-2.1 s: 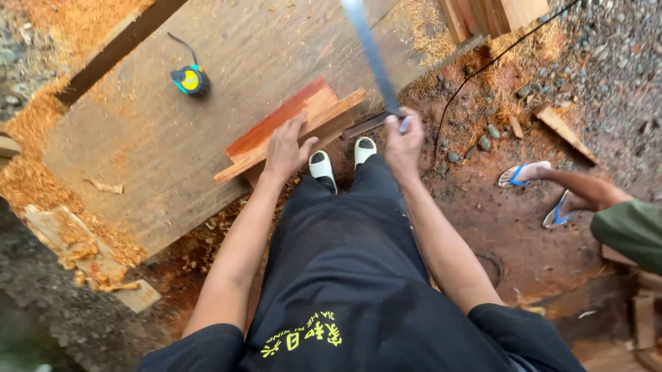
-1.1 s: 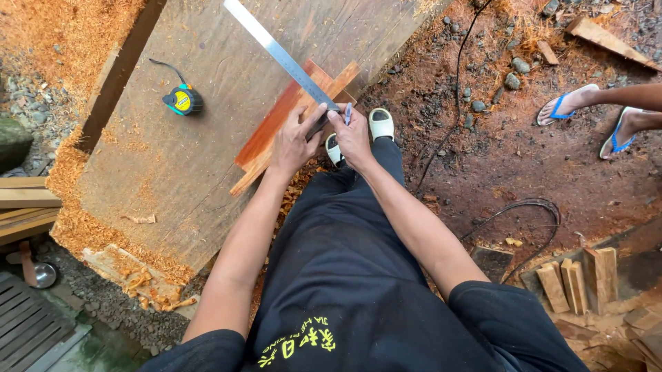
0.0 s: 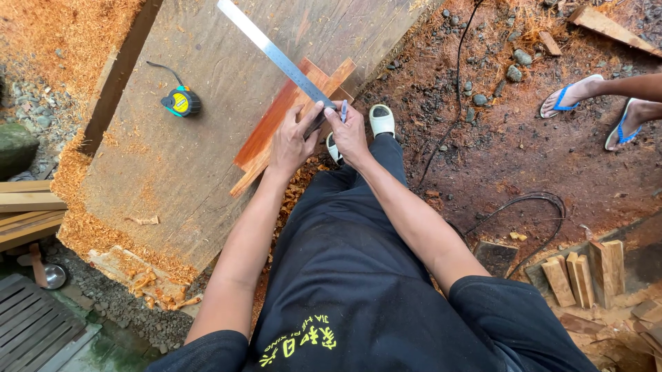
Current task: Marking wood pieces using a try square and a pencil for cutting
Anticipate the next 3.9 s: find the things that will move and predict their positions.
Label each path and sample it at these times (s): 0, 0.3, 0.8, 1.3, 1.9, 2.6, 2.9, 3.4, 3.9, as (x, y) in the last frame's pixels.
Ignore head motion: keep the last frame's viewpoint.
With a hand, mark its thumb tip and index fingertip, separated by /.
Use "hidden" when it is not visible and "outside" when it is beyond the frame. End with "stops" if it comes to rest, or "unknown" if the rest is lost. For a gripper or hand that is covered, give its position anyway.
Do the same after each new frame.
metal try square: (284, 63) (283, 65) (267, 68) (255, 101) (256, 124) (248, 129) (243, 136) (308, 83) (334, 31)
blue and white pen: (343, 111) (342, 112) (361, 104) (335, 119) (334, 127) (329, 129) (339, 116) (397, 71) (391, 26)
narrow light wooden plank: (293, 128) (292, 130) (289, 133) (286, 142) (287, 147) (284, 148) (282, 151) (288, 155) (288, 159)
left hand: (318, 129)/(321, 105) (318, 131)/(320, 106) (316, 130)/(316, 108) (320, 132)/(323, 111) (320, 130)/(319, 110) (318, 131)/(317, 111) (314, 134)/(315, 112) (301, 169)/(277, 150) (293, 161)/(289, 147)
right hand: (325, 109)/(321, 107) (324, 111)/(321, 109) (352, 102)/(347, 110) (332, 127)/(325, 113) (334, 134)/(323, 121) (329, 139)/(322, 127) (337, 123)/(335, 123) (384, 73)/(381, 76) (381, 38)/(381, 39)

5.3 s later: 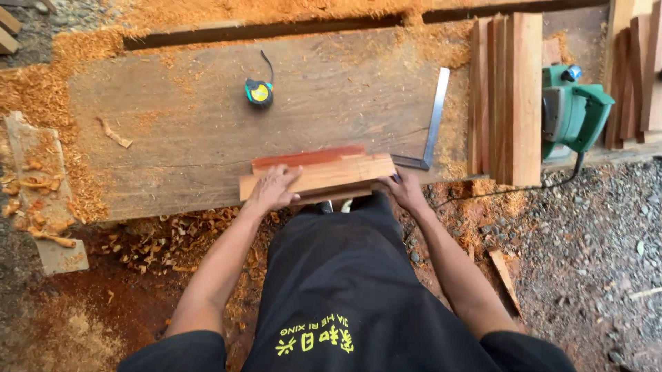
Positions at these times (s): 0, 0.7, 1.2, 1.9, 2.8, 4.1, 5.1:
blue and white pen: (396, 179) (407, 144) (419, 140) (394, 147) (375, 152) (413, 212) (523, 160)
wide reddish wooden board: (308, 159) (308, 159) (299, 176) (265, 191) (154, 138) stops
narrow light wooden plank: (319, 176) (321, 140) (334, 128) (315, 129) (303, 137) (324, 162) (317, 145)
narrow light wooden plank: (526, 98) (526, 98) (526, 98) (526, 98) (526, 98) (526, 98) (541, 88)
left hand: (299, 197)/(301, 171) (216, 187)/(193, 186) (291, 180)/(275, 190) (251, 200)/(242, 204) (229, 148)/(216, 147) (317, 172)/(324, 162) (313, 158)/(316, 129)
right hand: (374, 180)/(384, 180) (379, 155)/(384, 143) (388, 150)/(397, 138) (363, 153)/(373, 144) (361, 161)/(361, 149) (410, 217)/(410, 213) (489, 145)/(525, 148)

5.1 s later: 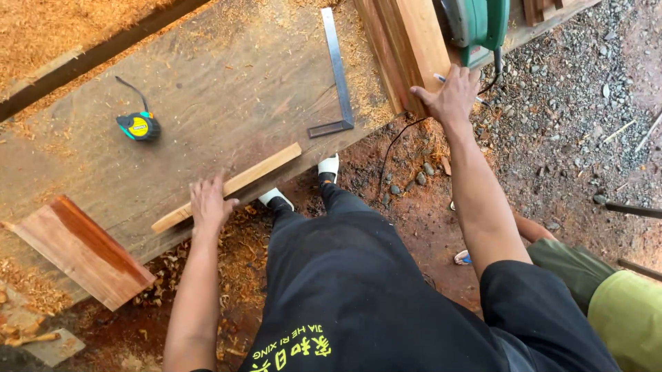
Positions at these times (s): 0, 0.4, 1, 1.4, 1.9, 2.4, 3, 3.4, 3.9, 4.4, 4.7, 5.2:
blue and white pen: (455, 87) (444, 105) (319, 153) (296, 154) (295, 151) (235, 168) (255, 168) (273, 146) (291, 143) (301, 149) (303, 154) (292, 192)
narrow light wooden plank: (230, 187) (226, 192) (226, 192) (226, 192) (226, 192) (226, 192) (226, 192) (226, 192) (219, 198) (224, 195) (226, 204) (219, 219)
narrow light wooden plank: (425, 41) (303, 68) (133, 158) (211, 172) (217, 191) (141, 184) (117, 241) (191, 211) (202, 201) (208, 197) (213, 201) (201, 197)
left hand: (235, 198)/(219, 167) (350, 133)/(276, 107) (148, 173)/(133, 124) (196, 194)/(203, 163) (209, 201)/(215, 163) (88, 180)/(84, 148) (105, 223)/(126, 204) (146, 231)/(159, 236) (163, 255)/(133, 251) (164, 255)/(145, 245) (164, 260)/(145, 249) (162, 268)/(146, 256)
right hand: (411, 85)/(454, 68) (389, 95)/(420, 76) (305, 156)/(307, 128) (284, 163)/(293, 127) (285, 164)/(302, 121) (190, 185)/(173, 155) (220, 183)/(214, 172) (257, 166)/(254, 154) (278, 147)/(280, 138) (285, 154)/(281, 138) (291, 163)/(291, 150) (287, 190)/(273, 180)

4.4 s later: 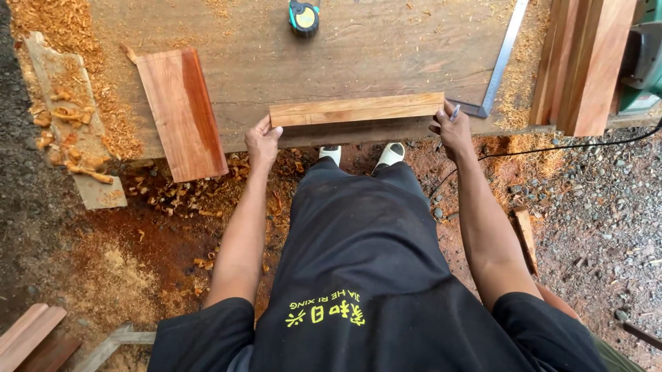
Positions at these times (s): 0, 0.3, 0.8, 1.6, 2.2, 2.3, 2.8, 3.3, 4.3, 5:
blue and white pen: (455, 113) (449, 120) (440, 138) (422, 172) (430, 165) (434, 154) (444, 116) (459, 109) stops
narrow light wooden plank: (358, 115) (352, 124) (353, 128) (355, 138) (358, 139) (356, 134) (360, 115) (364, 100) stops
narrow light wooden plank: (357, 103) (354, 111) (362, 96) (360, 92) (363, 95) (365, 94) (367, 86) (366, 87) (361, 90) (360, 90)
left hand: (278, 131)/(268, 113) (276, 135)/(266, 117) (278, 138)/(270, 120) (295, 103)/(272, 75) (300, 110)/(282, 87) (302, 107)/(286, 91) (298, 113)/(274, 108) (293, 98)/(280, 89) (292, 102)/(280, 91) (291, 104)/(278, 92)
right hand: (440, 109)/(442, 96) (436, 121)/(438, 112) (436, 134)/(432, 118) (429, 172)/(429, 150) (439, 160)/(435, 141) (441, 148)/(436, 131) (444, 113)/(445, 93) (447, 102)/(451, 89) stops

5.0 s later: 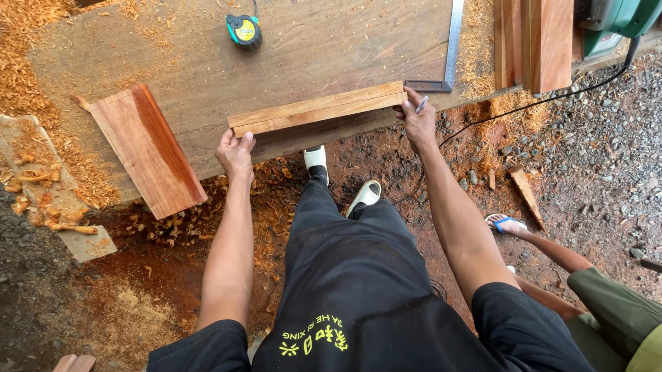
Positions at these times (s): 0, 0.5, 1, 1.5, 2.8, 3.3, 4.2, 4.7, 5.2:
metal try square: (453, 41) (453, 41) (453, 41) (453, 41) (450, 49) (464, 47) (415, 65) (372, 40) (377, 47)
blue and white pen: (421, 105) (421, 104) (414, 112) (397, 118) (444, 94) (475, 105) (428, 128) (396, 113) (396, 111)
narrow light wooden plank: (319, 115) (320, 114) (321, 118) (324, 132) (316, 122) (315, 116) (323, 105) (327, 95) (323, 99)
narrow light wooden plank: (316, 102) (318, 102) (320, 108) (320, 114) (313, 112) (313, 107) (318, 98) (322, 88) (318, 93)
left hand: (248, 132)/(232, 123) (249, 134)/(233, 125) (270, 141)/(247, 100) (309, 116)/(312, 112) (319, 124)/(318, 104) (324, 116)/(317, 100) (367, 107)/(364, 81) (381, 119)/(391, 78) (371, 111)/(388, 86)
right hand: (404, 102)/(403, 86) (403, 101)/(404, 84) (386, 112)/(396, 77) (376, 116)/(372, 103) (424, 91)/(446, 93) (454, 90)/(464, 91) (419, 117)/(416, 115) (387, 101)/(383, 101) (386, 98)/(383, 98)

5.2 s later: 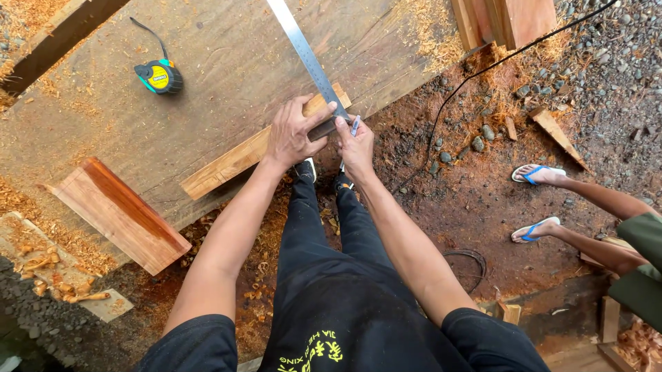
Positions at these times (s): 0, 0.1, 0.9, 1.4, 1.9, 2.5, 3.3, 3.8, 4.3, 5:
blue and white pen: (355, 127) (354, 127) (353, 124) (353, 123) (405, 114) (354, 105) (365, 117) (354, 126) stops
right hand: (338, 117)/(336, 116) (339, 117)/(336, 116) (340, 114)/(335, 115) (339, 113)/(335, 114) (395, 108)/(385, 115) (355, 113)/(347, 100) (364, 120)/(355, 113) (339, 120)/(338, 116) stops

